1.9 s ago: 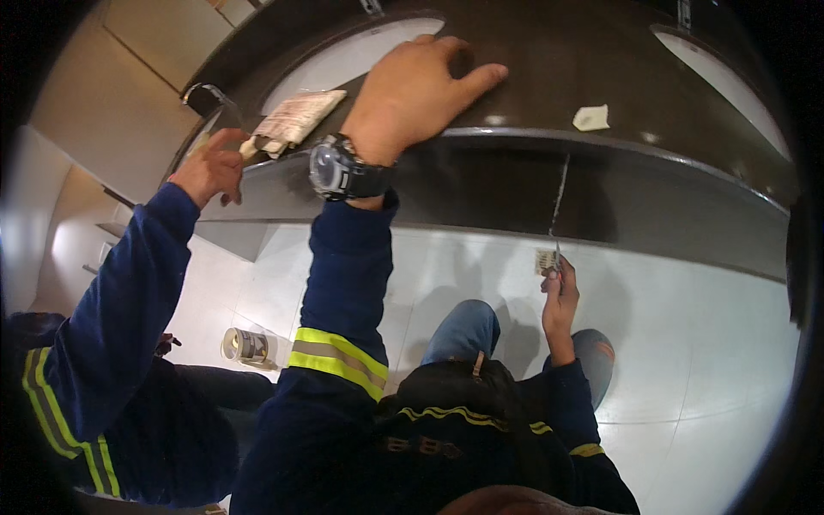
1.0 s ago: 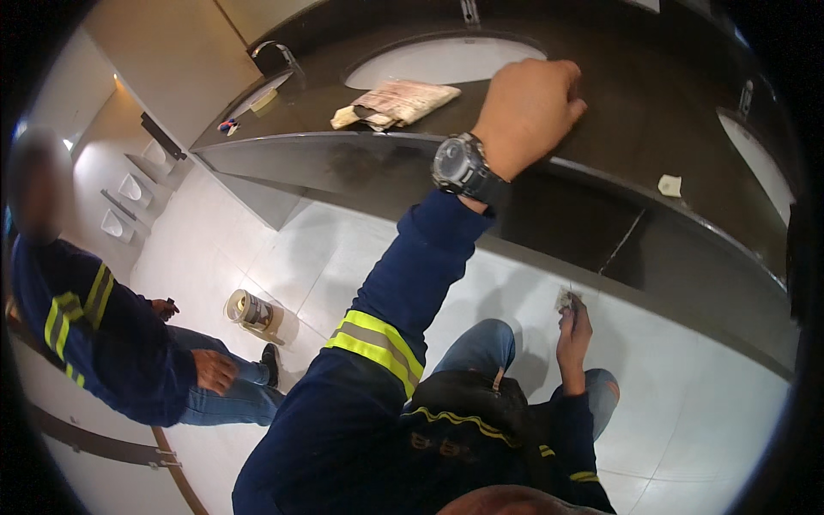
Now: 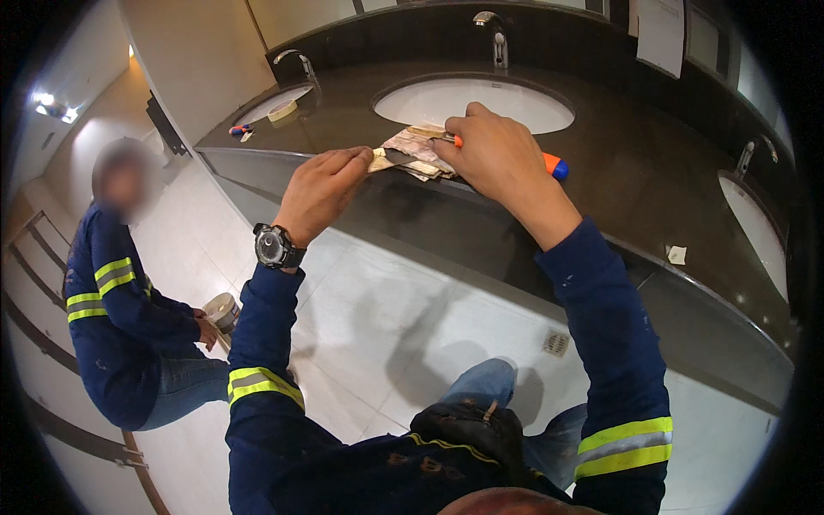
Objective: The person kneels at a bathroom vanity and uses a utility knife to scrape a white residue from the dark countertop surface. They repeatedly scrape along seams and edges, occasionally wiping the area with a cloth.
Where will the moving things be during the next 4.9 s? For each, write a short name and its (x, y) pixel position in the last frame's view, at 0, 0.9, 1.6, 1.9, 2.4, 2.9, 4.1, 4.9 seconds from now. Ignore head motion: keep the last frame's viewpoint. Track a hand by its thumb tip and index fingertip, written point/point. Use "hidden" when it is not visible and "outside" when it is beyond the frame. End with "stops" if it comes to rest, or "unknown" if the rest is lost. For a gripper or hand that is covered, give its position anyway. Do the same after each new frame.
orange and blue utility knife: (496, 152) (495, 147) (494, 149) (492, 151) (492, 150) (489, 152) (490, 155) (722, 365)
metal scraper blade with taped end: hidden (380, 153) (382, 160) (351, 167) (356, 147) (343, 161) hidden hidden
left hand: (361, 173)/(368, 153) (297, 149)/(286, 158) (371, 174)/(361, 155) (333, 196)/(318, 172) (347, 153)/(333, 137) (347, 164)/(328, 156) (411, 244)/(403, 207) (599, 202)/(588, 170)
right hand: (439, 144)/(456, 136) (440, 141)/(456, 131) (433, 139)/(453, 137) (436, 141)/(453, 139) (433, 138)/(453, 138) (424, 179)/(458, 137) (422, 171)/(456, 128) (763, 379)/(769, 312)

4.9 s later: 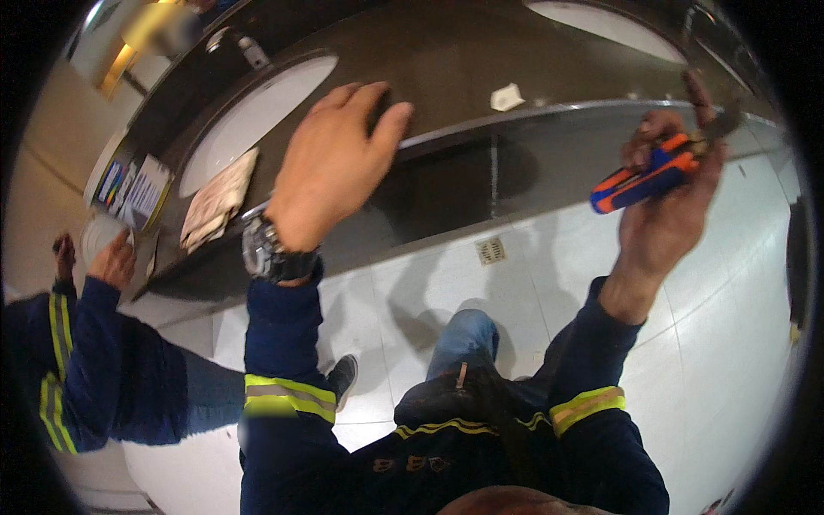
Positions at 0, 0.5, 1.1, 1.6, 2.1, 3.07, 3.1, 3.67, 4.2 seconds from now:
orange and blue utility knife: (662, 170) (621, 219) (574, 186) (528, 223) (501, 232) (475, 229) (465, 232) (491, 219) (481, 221)
left hand: (399, 108)/(376, 87) outside (454, 17)/(426, 16) (424, 8)/(407, 28) (493, 18)/(462, 15) (463, 21)/(480, 12) (463, 23)/(480, 14) (489, 15)/(469, 18) (478, 14)/(471, 12)
right hand: (726, 155)/(680, 83) (649, 205)/(640, 186) (553, 188)/(575, 155) (534, 217)/(535, 187) (506, 225)/(501, 222) (466, 226)/(470, 234) (459, 228)/(465, 236) (484, 218)/(485, 226) (482, 219)/(479, 231)

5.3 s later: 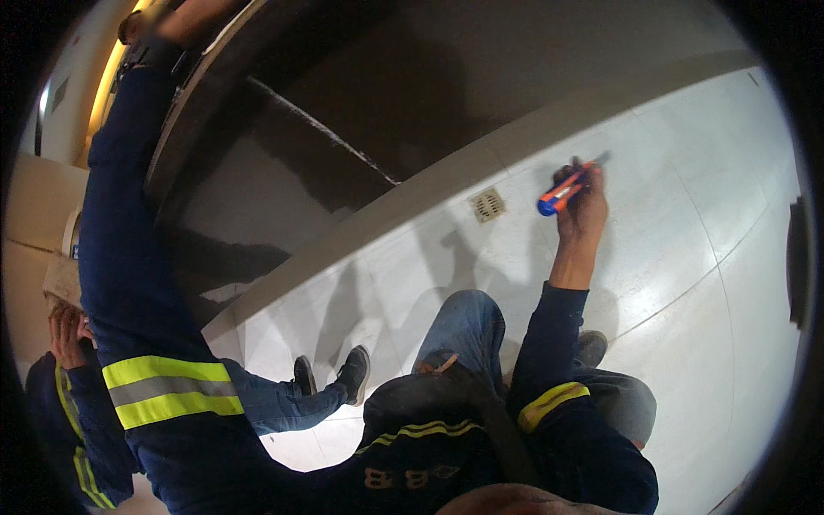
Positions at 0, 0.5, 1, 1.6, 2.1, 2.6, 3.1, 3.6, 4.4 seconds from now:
orange and blue utility knife: (569, 187) (604, 160) (425, 196) (414, 209) (406, 210) (423, 200) (423, 214) (391, 209) (325, 197)
right hand: (593, 168)/(586, 157) (620, 157)/(619, 137) (417, 212)/(422, 184) (412, 222)/(417, 192) (406, 225)/(412, 193) (408, 222)/(414, 193) (411, 231)/(421, 187) (376, 239)/(358, 191) (331, 224)/(302, 147)

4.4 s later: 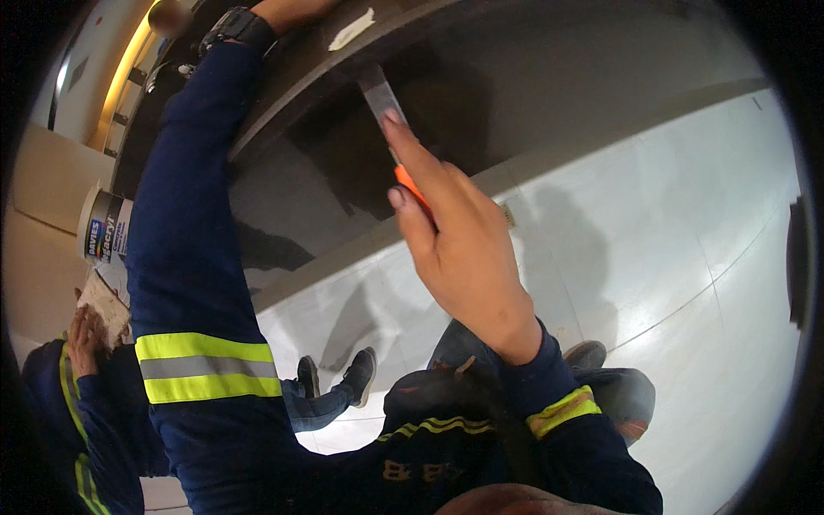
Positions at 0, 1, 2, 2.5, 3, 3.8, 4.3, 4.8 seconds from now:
orange and blue utility knife: (408, 180) (419, 207) (416, 207) (412, 201) (624, 178) (614, 166) (629, 172) (631, 168)
left hand: outside outside outside outside (364, 195)/(396, 109) (360, 200)/(392, 141) (381, 236)/(425, 203) (359, 194)/(382, 122)
right hand: (407, 206)/(396, 133) (413, 223)/(397, 161) (404, 220)/(397, 154) (401, 213)/(390, 138) (623, 163)/(647, 114) (614, 154)/(631, 107) (630, 161)/(647, 115) (630, 160)/(648, 113)

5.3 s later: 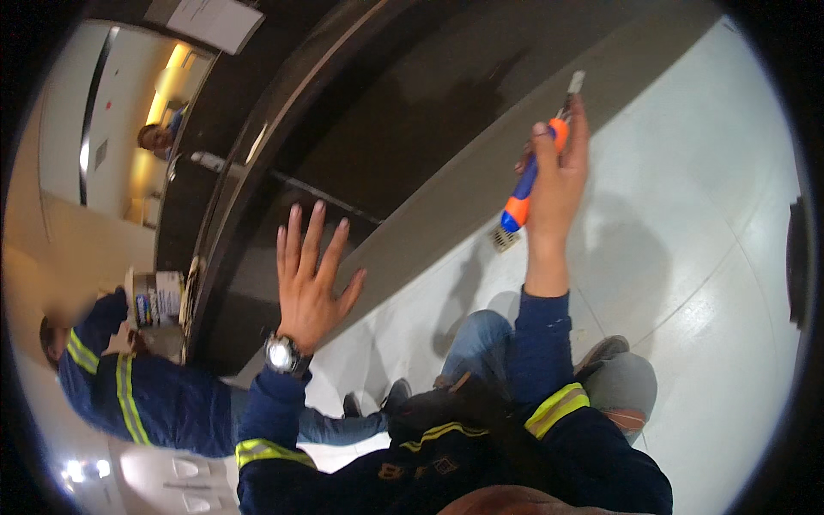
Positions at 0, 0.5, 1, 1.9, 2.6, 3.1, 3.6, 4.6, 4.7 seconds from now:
orange and blue utility knife: (546, 152) (556, 152) (553, 155) (557, 160) (505, 159) (485, 138) (545, 135) (391, 206) (393, 205)
left hand: (352, 271)/(344, 220) (241, 75)/(227, 48) (290, 55)/(273, 44) (297, 54)/(281, 47) (287, 70)/(281, 69) unknown
right hand: (537, 128)/(567, 101) (552, 130)/(580, 110) (555, 129)/(579, 107) (557, 130)/(574, 110) (490, 146)/(532, 93) (468, 139)/(499, 84) (535, 130)/(587, 83) (389, 216)/(368, 178) (392, 214)/(371, 174)

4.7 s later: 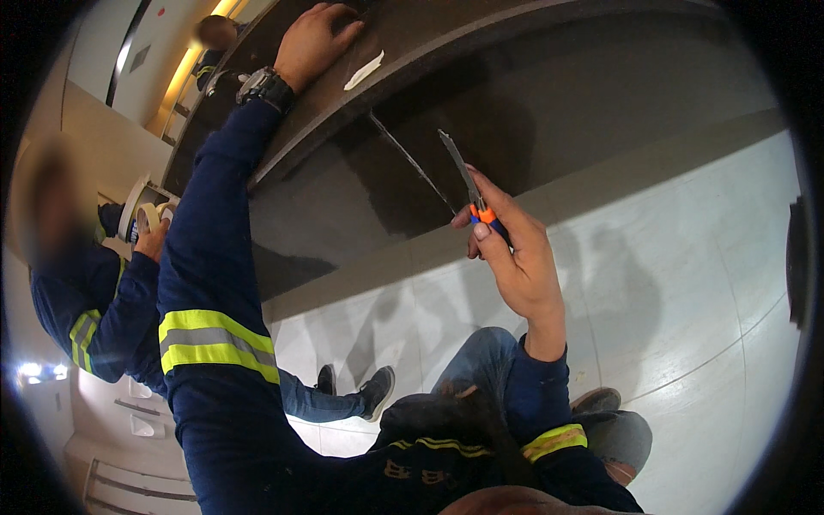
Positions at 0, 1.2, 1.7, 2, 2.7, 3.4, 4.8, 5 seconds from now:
orange and blue utility knife: (483, 216) hidden hidden hidden hidden outside (371, 46) (356, 53)
scrap of masking tape: (364, 71) (364, 71) (364, 71) (364, 71) (364, 71) (364, 71) (340, 86) (330, 86)
left hand: (357, 25)/(348, 13) (381, 37)/(386, 31) (375, 71)/(364, 43) (375, 91)/(375, 39) (379, 93)/(381, 34) (344, 27)/(346, 16) (303, 57)/(287, 54) (304, 55)/(288, 51)

